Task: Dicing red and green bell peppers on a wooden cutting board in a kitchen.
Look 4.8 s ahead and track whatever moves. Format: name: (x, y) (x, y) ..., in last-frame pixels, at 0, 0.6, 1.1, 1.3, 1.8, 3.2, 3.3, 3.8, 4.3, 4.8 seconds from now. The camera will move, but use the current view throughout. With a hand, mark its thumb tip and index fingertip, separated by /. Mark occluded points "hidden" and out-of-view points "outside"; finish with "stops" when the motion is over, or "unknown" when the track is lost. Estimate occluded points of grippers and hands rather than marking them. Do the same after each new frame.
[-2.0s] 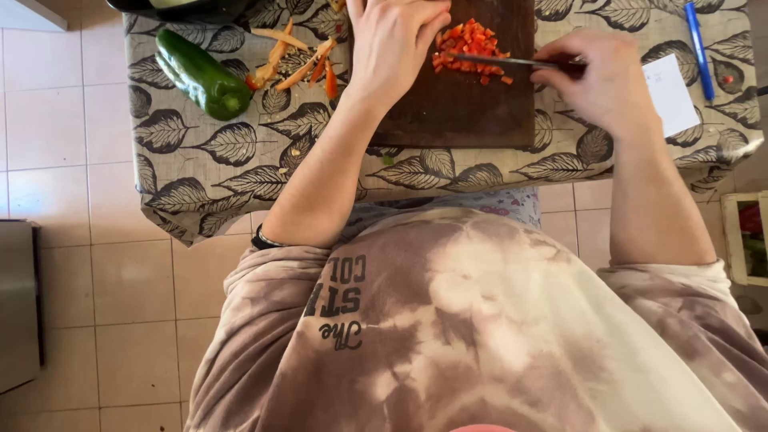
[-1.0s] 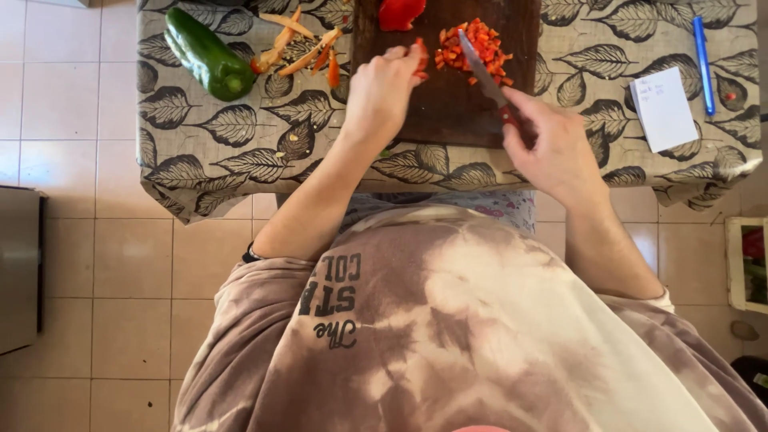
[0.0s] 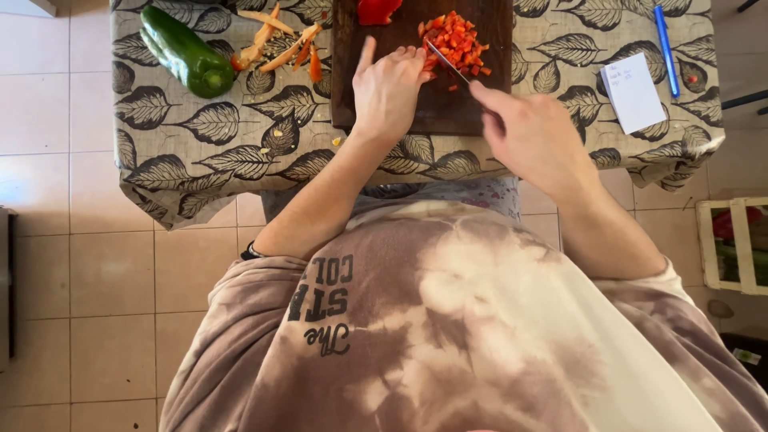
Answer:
kitchen knife with dark handle: (464, 79) (471, 91) (451, 79) (441, 69) (453, 80) (472, 81) (464, 72) (464, 81) (456, 66) (474, 67)
left hand: (426, 75)/(417, 58) (428, 74)/(420, 42) (429, 72)/(420, 71) (427, 73)/(420, 73) (429, 70)/(420, 73) (433, 66)/(424, 66) (433, 64)/(424, 64) (433, 62)/(425, 61) (429, 64)/(425, 64) (428, 48)/(420, 50)
right hand: (488, 117)/(473, 88) (491, 125)/(477, 97) (475, 112)/(457, 85) (464, 103)/(449, 77) (473, 113)/(456, 86) (496, 116)/(478, 89) (488, 111)/(471, 85) (488, 111)/(466, 83) (481, 103)/(459, 70) (497, 107)/(477, 76)

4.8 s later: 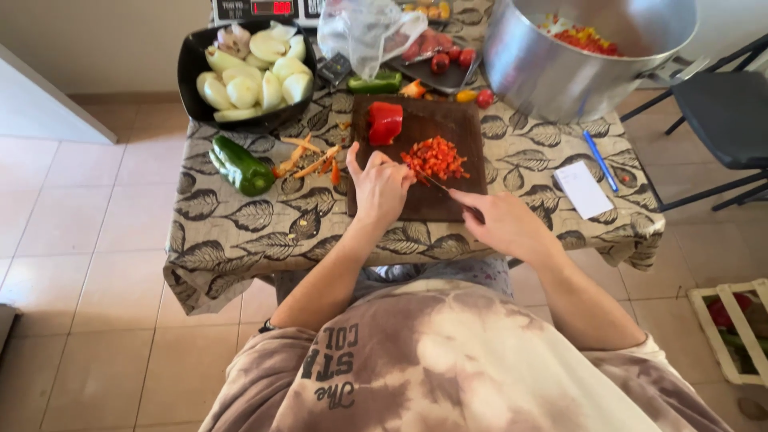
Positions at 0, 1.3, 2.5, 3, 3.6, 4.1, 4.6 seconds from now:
kitchen knife with dark handle: (446, 190) (441, 192) (443, 198) (430, 191) (432, 194) (423, 187) (427, 190)
left hand: (412, 177)/(407, 178) (415, 175)/(409, 179) (410, 177)/(405, 179) (406, 183)/(402, 184) (405, 186)/(401, 189) (403, 191)/(403, 189) (400, 190)/(402, 191)
right hand: (465, 217)/(449, 196) (458, 214)/(441, 190) (464, 223)/(444, 201) (451, 219)/(433, 193) (454, 218)/(432, 195) (447, 213)/(424, 187) (450, 214)/(426, 190)

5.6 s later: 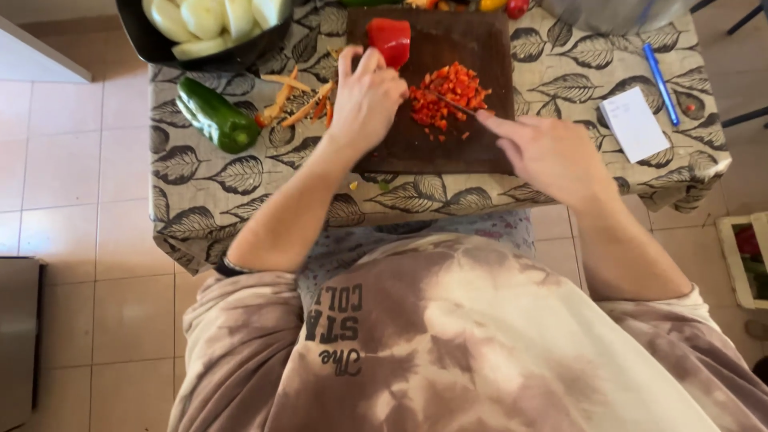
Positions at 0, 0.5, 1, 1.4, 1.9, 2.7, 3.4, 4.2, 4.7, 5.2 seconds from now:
kitchen knife with dark handle: (473, 114) (500, 91) (489, 97) (496, 116) (486, 121) (483, 121) (474, 119) (506, 126) (540, 135) (493, 134)
pile of diced red pepper: (449, 96) (449, 96) (449, 96) (449, 96) (449, 96) (449, 96) (449, 96) (449, 96) (449, 96) (478, 92)
left hand: (392, 89)/(398, 92) (413, 107)/(413, 109) (443, 126)/(440, 117) (433, 124)/(432, 112) (435, 106)/(432, 81) (440, 104)/(438, 105) (436, 106)/(435, 110) (441, 100)/(454, 89) (474, 116)/(474, 112) (451, 77)/(440, 67)
right hand: (498, 144)/(476, 117) (519, 126)/(503, 94) (514, 128)/(494, 102) (519, 146)/(501, 115) (511, 152)/(495, 122) (507, 150)/(487, 117) (496, 152)/(473, 121) (511, 149)/(503, 110) (562, 154)/(564, 141) (510, 148)/(519, 132)

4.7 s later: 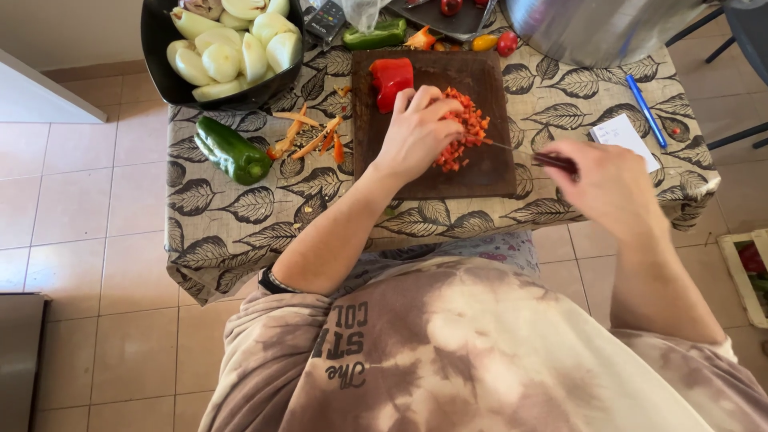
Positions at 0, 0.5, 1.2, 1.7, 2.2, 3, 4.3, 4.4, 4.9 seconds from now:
kitchen knife with dark handle: (521, 152) (478, 154) (501, 162) (475, 120) (443, 125) (490, 127) (396, 157) (406, 166) (444, 177)
pile of diced red pepper: (461, 128) (455, 117) (451, 118) (445, 107) (436, 105) (444, 110) (418, 103) stops
large red bell pepper piece: (391, 80) (391, 80) (391, 80) (391, 80) (384, 83) (374, 87) (370, 142) (366, 139) (368, 92)
left hand: (458, 139)/(458, 135) (434, 105)/(424, 97) (437, 119)/(433, 91) (351, 75)/(340, 93) unknown
right hand: (543, 168)/(543, 156) (495, 166)/(502, 151) (521, 167)/(525, 155) (501, 131)/(503, 118) (460, 142)/(467, 130) (506, 138)/(512, 126) (414, 183)/(400, 156) (426, 194)/(411, 168) (467, 201)/(450, 174)

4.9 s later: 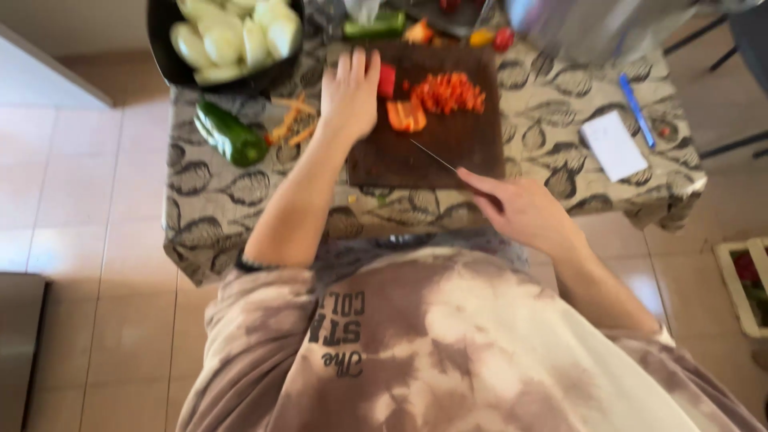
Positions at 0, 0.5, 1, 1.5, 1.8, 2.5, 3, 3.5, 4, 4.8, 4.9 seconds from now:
kitchen knife with dark handle: (456, 172) (498, 137) (506, 122) (501, 125) (511, 119) (458, 140) (454, 142) (448, 145) (434, 139) (444, 143) (453, 153)
squarish red-orange bell pepper piece: (407, 115) (406, 114) (422, 144) (421, 144) (429, 135) (427, 139) (430, 136) (430, 137) (425, 137) (435, 139) (437, 140)
left hand: (363, 92)/(372, 47) (401, 132)/(399, 114) (411, 130)/(405, 127) (389, 118)/(408, 97) (403, 141)/(424, 132) (422, 170)/(425, 138) (424, 166)/(425, 140) (426, 166)/(426, 146) (426, 165)/(425, 147) (422, 162)/(424, 157) (422, 162)/(423, 161)
right hand: (478, 197)/(462, 168) (510, 173)/(505, 137) (516, 162)/(514, 125) (513, 163)/(512, 128) (516, 156)/(517, 128) (480, 166)/(462, 141) (480, 170)/(457, 143) (480, 176)/(452, 145) (470, 179)/(443, 142) (474, 180)/(449, 143) (480, 186)/(457, 149)

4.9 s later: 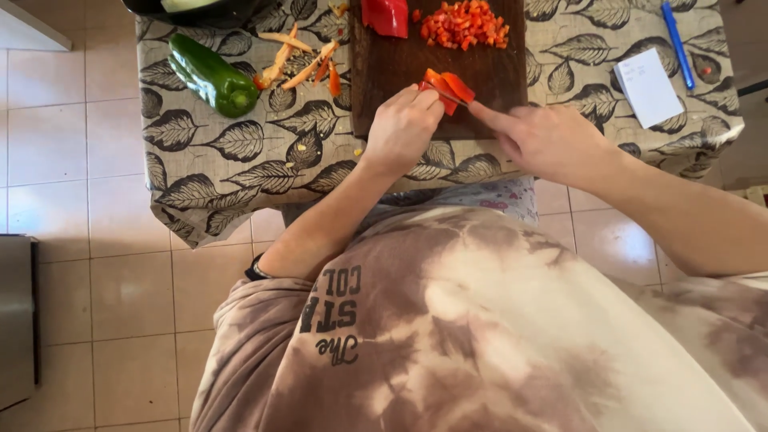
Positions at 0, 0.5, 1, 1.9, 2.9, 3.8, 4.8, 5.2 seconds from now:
kitchen knife with dark handle: (466, 104) (456, 109) (529, 95) (498, 107) (520, 99) (525, 100) (490, 95) (489, 98)
squarish red-orange bell pepper piece: (448, 90) (444, 93) (436, 102) (440, 81) (450, 91) (450, 90) (449, 89) (459, 81)
left hand: (431, 117)/(432, 114) (426, 108)/(429, 102) (418, 115)/(423, 85) (442, 94)/(444, 62) (443, 102)/(451, 81) (449, 99)/(450, 84) (449, 106)/(437, 77) (456, 93)/(447, 88)
right hand: (497, 141)/(470, 99) (489, 138)/(461, 101) (547, 125)/(528, 90) (521, 136)/(503, 106) (578, 116)/(526, 99) (572, 126)/(531, 102) (498, 143)/(496, 101) (504, 134)/(495, 99)

